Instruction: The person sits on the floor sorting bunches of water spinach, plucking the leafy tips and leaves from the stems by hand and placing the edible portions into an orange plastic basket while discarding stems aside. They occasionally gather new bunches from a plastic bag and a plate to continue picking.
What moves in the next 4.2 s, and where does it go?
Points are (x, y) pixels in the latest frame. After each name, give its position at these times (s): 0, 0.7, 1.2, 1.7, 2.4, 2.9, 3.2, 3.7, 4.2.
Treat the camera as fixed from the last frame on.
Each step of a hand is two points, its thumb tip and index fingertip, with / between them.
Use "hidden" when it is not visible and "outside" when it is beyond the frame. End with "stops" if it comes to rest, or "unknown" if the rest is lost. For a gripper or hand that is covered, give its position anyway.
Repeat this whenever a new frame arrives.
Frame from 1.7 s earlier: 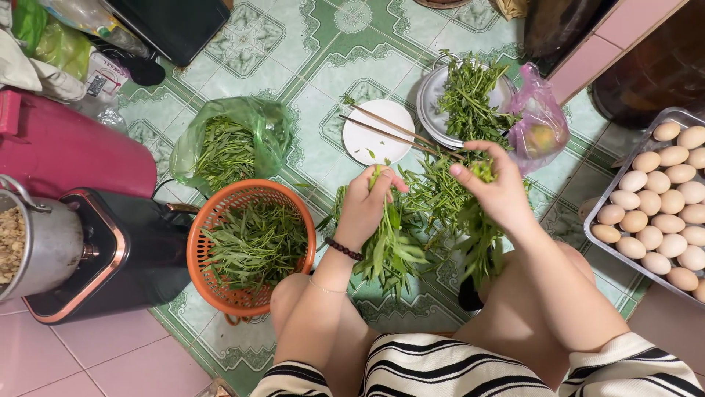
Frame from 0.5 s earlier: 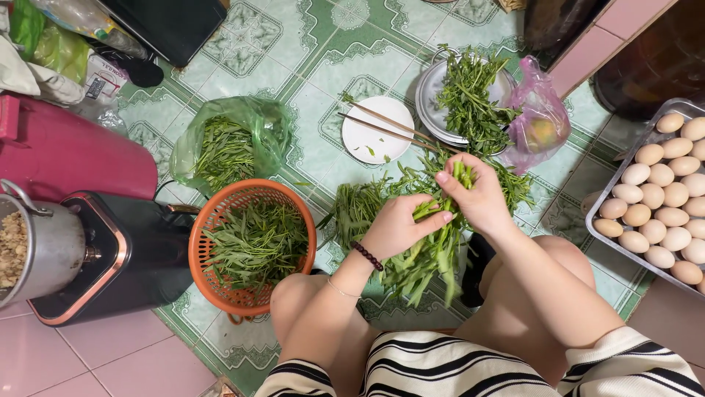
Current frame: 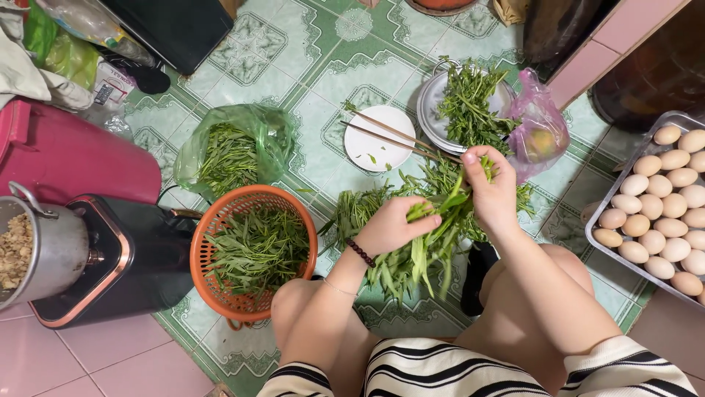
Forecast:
bunch of water spinach stems: (456, 203) (466, 202) (463, 207) (466, 207) (472, 201) (452, 207) (477, 200) (458, 211) (493, 205)
handful of leafy water spinach tips: (405, 251) (392, 247) (389, 240) (375, 235) (389, 251) (389, 244) (285, 213) (260, 235) (257, 237)
left hand: (439, 222)/(431, 216) (410, 206)/(411, 209) (418, 204)/(407, 198) (434, 231)/(432, 218) (427, 223)/(425, 211) (379, 184)/(388, 190) (268, 160)/(281, 167) (272, 189)/(257, 184) (436, 170)/(433, 163)
right hand: (466, 155)/(464, 160) (465, 175)/(460, 161) (462, 166)/(468, 177) (462, 166)/(467, 180) (506, 145)/(499, 153) (451, 190)/(451, 186) (493, 167)/(495, 175) (461, 166)/(464, 172) (496, 139)/(489, 138)

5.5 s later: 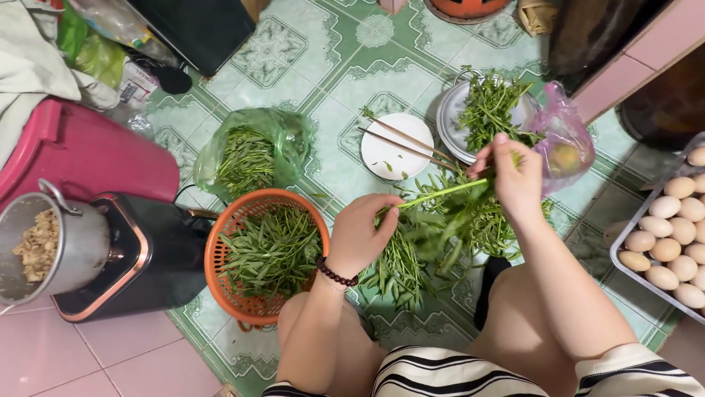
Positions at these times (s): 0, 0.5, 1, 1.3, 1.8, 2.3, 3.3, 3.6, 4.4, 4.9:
bunch of water spinach stems: (468, 204) (455, 201) (448, 215) (447, 220) (484, 209) (472, 205) (453, 224) (446, 224) (446, 218) (494, 199)
left hand: (394, 210)/(397, 201) (383, 211)/(384, 201) (415, 213)/(411, 206) (403, 197)/(411, 195) (420, 205)/(426, 204) (452, 227)/(442, 212) (427, 216)/(424, 211) (417, 205)/(417, 205) (349, 182)/(358, 183) (319, 196)/(294, 175)
right hand: (492, 138)/(475, 161) (451, 170)/(453, 181) (435, 189)/(441, 199) (434, 195)/(441, 204) (511, 152)/(501, 143) (511, 150)/(491, 158) (455, 195)/(456, 196) (450, 199)/(454, 199) (443, 200)/(449, 202) (486, 164)/(499, 148)

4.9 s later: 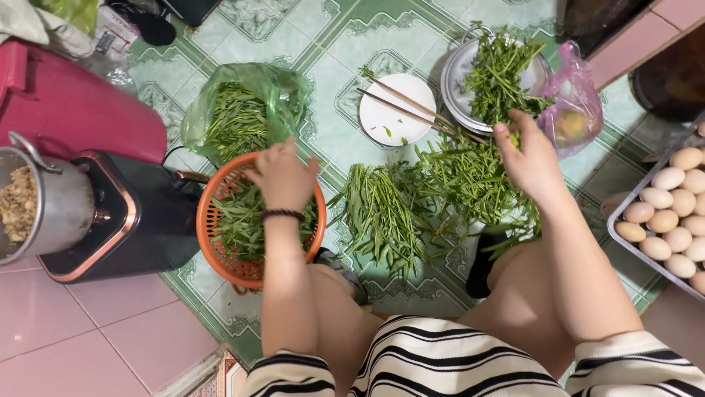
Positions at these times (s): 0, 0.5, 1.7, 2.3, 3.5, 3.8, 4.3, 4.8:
bunch of water spinach stems: (501, 165) (485, 187) (488, 179) (470, 193) (460, 175) (462, 168) (484, 153) (479, 160)
left hand: (316, 161)/(289, 138) (466, 205)/(458, 191) (378, 220)/(380, 186) (423, 187)/(419, 180) (457, 197)/(448, 188) (442, 185)/(443, 184) (468, 205)/(465, 198) (459, 197)/(455, 194)
right hand: (496, 128)/(511, 111) (545, 116)/(509, 131) (553, 114)/(538, 139) (527, 128)/(513, 157) (479, 147)/(473, 172) (482, 144)/(475, 170) (514, 128)/(496, 151) (512, 130)/(494, 162)

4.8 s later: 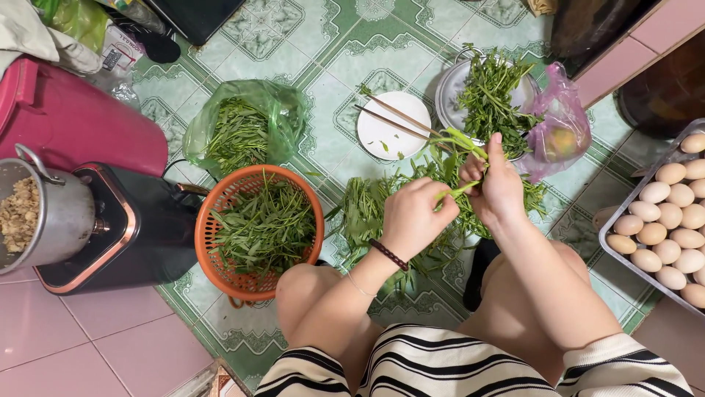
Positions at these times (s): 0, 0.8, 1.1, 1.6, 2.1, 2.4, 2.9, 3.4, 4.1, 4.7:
bunch of water spinach stems: (469, 163) (510, 186) (461, 192) hidden hidden hidden hidden hidden hidden hidden
leafy bunch of water spinach: (370, 218) (370, 218) (370, 218) (370, 218) (370, 218) (374, 224) (364, 219) (371, 204) (435, 176) (458, 159)
left hand: (449, 199)/(446, 196) (448, 211)/(451, 210) (380, 161)/(385, 168) (304, 192)/(288, 173) (388, 201)/(369, 196) (381, 212)/(364, 210) (358, 216)/(346, 212) (356, 174)/(351, 159) (422, 159)/(415, 135) (399, 150)/(400, 146)
right hand: (501, 135)/(484, 166) (517, 137)/(500, 179) (507, 148)/(483, 185) (476, 166)/(513, 124) (494, 180)/(516, 156) (498, 187)/(519, 165) (456, 171)/(472, 146) (380, 183)/(381, 164) (446, 133)/(443, 129) (479, 113)/(475, 119)

